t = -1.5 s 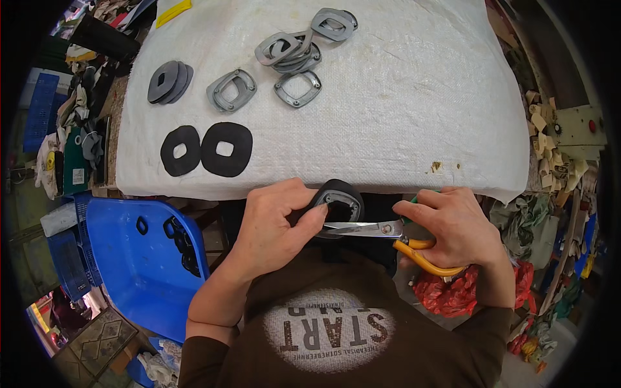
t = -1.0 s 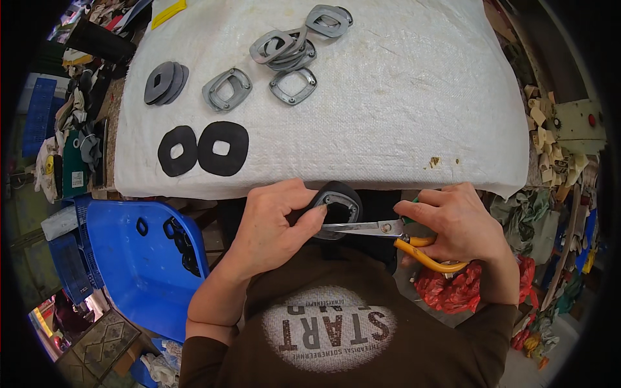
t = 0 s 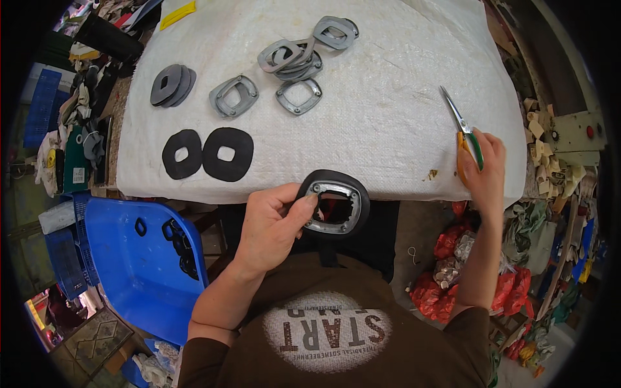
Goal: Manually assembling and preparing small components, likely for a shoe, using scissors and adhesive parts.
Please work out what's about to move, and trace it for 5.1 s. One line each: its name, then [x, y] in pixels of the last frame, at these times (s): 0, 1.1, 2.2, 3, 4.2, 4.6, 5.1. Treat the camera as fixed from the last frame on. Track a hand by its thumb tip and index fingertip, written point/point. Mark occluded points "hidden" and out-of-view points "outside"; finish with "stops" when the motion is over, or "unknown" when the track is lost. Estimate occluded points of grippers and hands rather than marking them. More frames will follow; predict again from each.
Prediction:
metal buckle frame with black fabric cover: [333, 205] [349, 191] [346, 194] [341, 183] [346, 189] [346, 189] [370, 192]
left hand: [316, 198]/[326, 205] [323, 190]/[339, 186] [323, 187]/[339, 184] [321, 184]/[327, 184] [324, 189]/[332, 183] [326, 188]/[334, 184] [338, 189]/[358, 187]
right hand: [468, 154]/[475, 131] [424, 181]/[395, 142] [370, 239]/[357, 227] [360, 211]/[368, 166] [368, 198]/[377, 157] [370, 187]/[381, 152] [388, 186]/[414, 152]

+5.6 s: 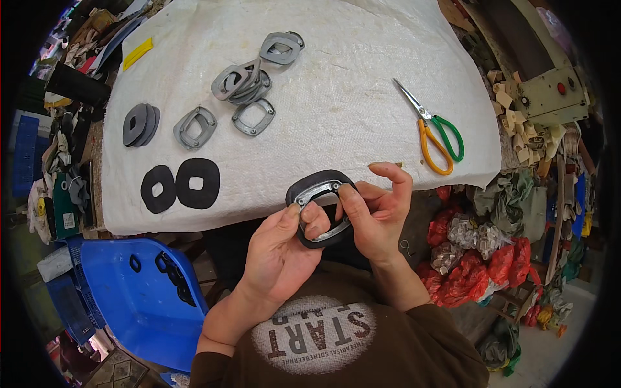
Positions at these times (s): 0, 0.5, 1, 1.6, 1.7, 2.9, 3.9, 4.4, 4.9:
left hand: [289, 204]/[306, 220] [280, 197]/[312, 213] [291, 209]/[321, 205] [302, 220]/[308, 219] [303, 221]/[311, 220] [311, 217]/[310, 225] [303, 210]/[314, 213] [307, 217]/[313, 217] [302, 212]/[311, 210]
right hand: [344, 193]/[370, 164] [339, 195]/[362, 161] [344, 194]/[368, 161] [320, 223]/[333, 171] [319, 223]/[330, 174] [325, 208]/[327, 189] [327, 202]/[327, 189] [323, 211]/[329, 181] [324, 218]/[331, 176]

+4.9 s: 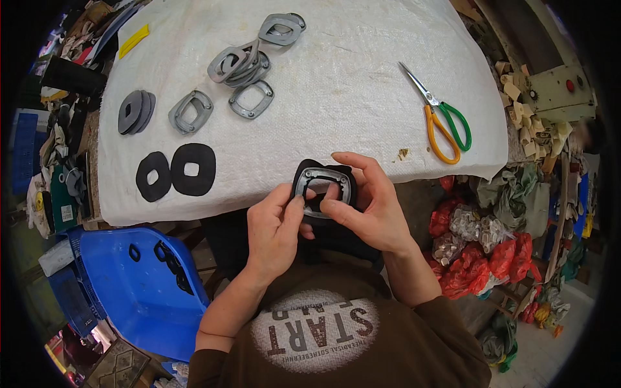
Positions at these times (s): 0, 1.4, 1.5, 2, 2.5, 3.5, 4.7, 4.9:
metal buckle frame with black fabric cover: [323, 192] [317, 190] [320, 189] [319, 192] [321, 196] [324, 195] [315, 203] [314, 206]
left hand: [301, 199]/[311, 197] [304, 198]/[310, 202] [305, 198]/[310, 203] [304, 199]/[307, 206] [308, 203]/[310, 208] [288, 191]/[314, 202] [281, 190]/[300, 189] [289, 194]/[303, 191]
right hand: [325, 206]/[332, 161] [340, 195]/[349, 155] [340, 194]/[349, 155] [339, 185]/[346, 153] [340, 185]/[346, 156] [346, 182]/[353, 151] [343, 185]/[338, 190] [342, 187]/[337, 192]

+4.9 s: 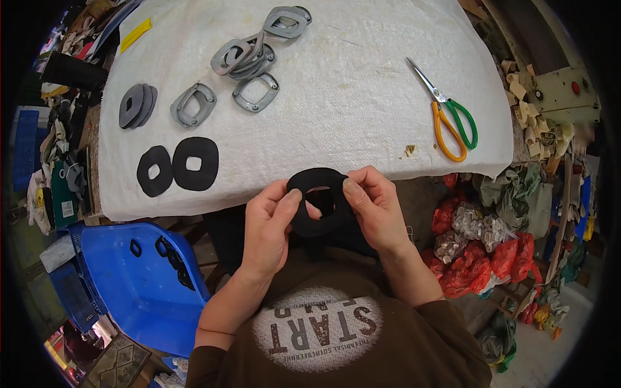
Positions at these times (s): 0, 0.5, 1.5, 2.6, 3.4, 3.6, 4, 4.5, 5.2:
metal buckle frame with black fabric cover: [319, 202] [317, 202] [317, 214] [314, 209] [313, 212] [310, 211] [313, 225] [310, 220] [311, 219]
left hand: [294, 189]/[309, 187] [303, 196]/[303, 194] [305, 201]/[307, 200] [302, 202]/[303, 193] [308, 210]/[309, 197] [310, 209]/[307, 197] [314, 216]/[309, 203] [319, 220]/[312, 205] [321, 218]/[317, 204]
right hand: [348, 183]/[343, 187] [341, 194]/[348, 195] [354, 195]/[335, 184] [354, 192]/[342, 191] [355, 195]/[346, 197] [350, 200]/[344, 204] [347, 203]/[337, 212] [340, 204]/[338, 212] [340, 209]/[334, 207]

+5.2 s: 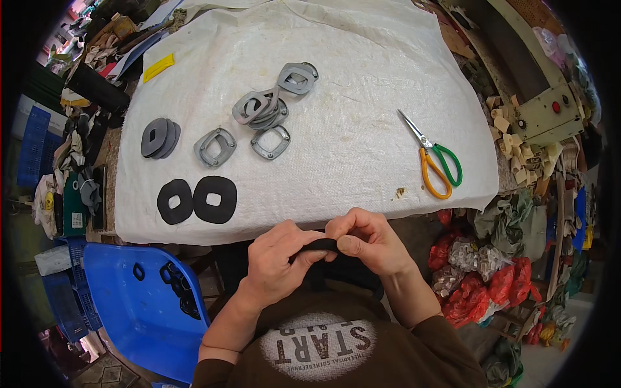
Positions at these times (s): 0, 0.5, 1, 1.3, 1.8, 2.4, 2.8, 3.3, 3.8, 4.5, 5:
metal buckle frame with black fabric cover: [316, 249] [316, 253] [315, 251] [317, 255] [316, 246] [317, 232] [321, 236] [316, 229] [320, 240] [320, 245] [316, 242]
left hand: [324, 249]/[321, 237] [318, 251]/[310, 245] [319, 250]/[311, 244] [322, 253]/[314, 245] [314, 240]/[306, 239] [308, 226]/[305, 222] [313, 237]/[308, 236] [305, 224]/[303, 223] [307, 233]/[306, 235] [303, 238]/[306, 235] [300, 234]/[302, 233]
right hand: [341, 241]/[335, 239] [343, 239]/[339, 246] [344, 235]/[338, 239] [343, 239]/[340, 243] [346, 228]/[339, 224] [340, 224]/[331, 227] [330, 228]/[332, 226] [328, 235]/[329, 221] [352, 226]/[345, 228] [359, 252]/[348, 247] [349, 235]/[340, 239]

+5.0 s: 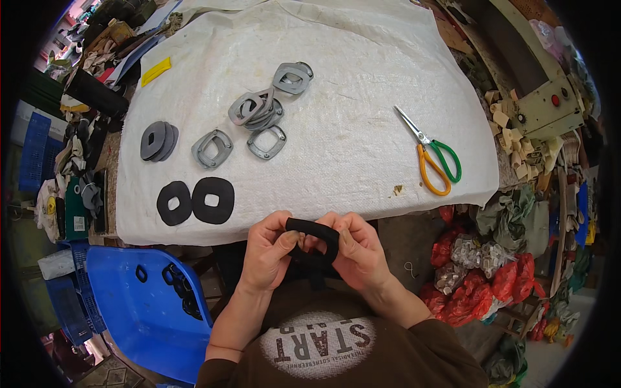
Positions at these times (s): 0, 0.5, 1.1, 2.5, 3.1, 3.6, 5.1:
metal buckle frame with black fabric cover: [312, 242] [316, 250] [313, 240] [305, 247] [309, 234] [302, 218] [307, 233]
left hand: [297, 233]/[299, 232] [302, 242]/[304, 239] [301, 234]/[302, 235] [317, 246]/[311, 236] [313, 234]/[307, 230] [300, 220]/[303, 213] [301, 231]/[300, 224]
right hand: [345, 234]/[337, 238] [340, 240]/[327, 233] [342, 229]/[337, 238] [335, 236]/[332, 242] [326, 239]/[331, 226] [331, 223]/[325, 213] [338, 222]/[333, 227]

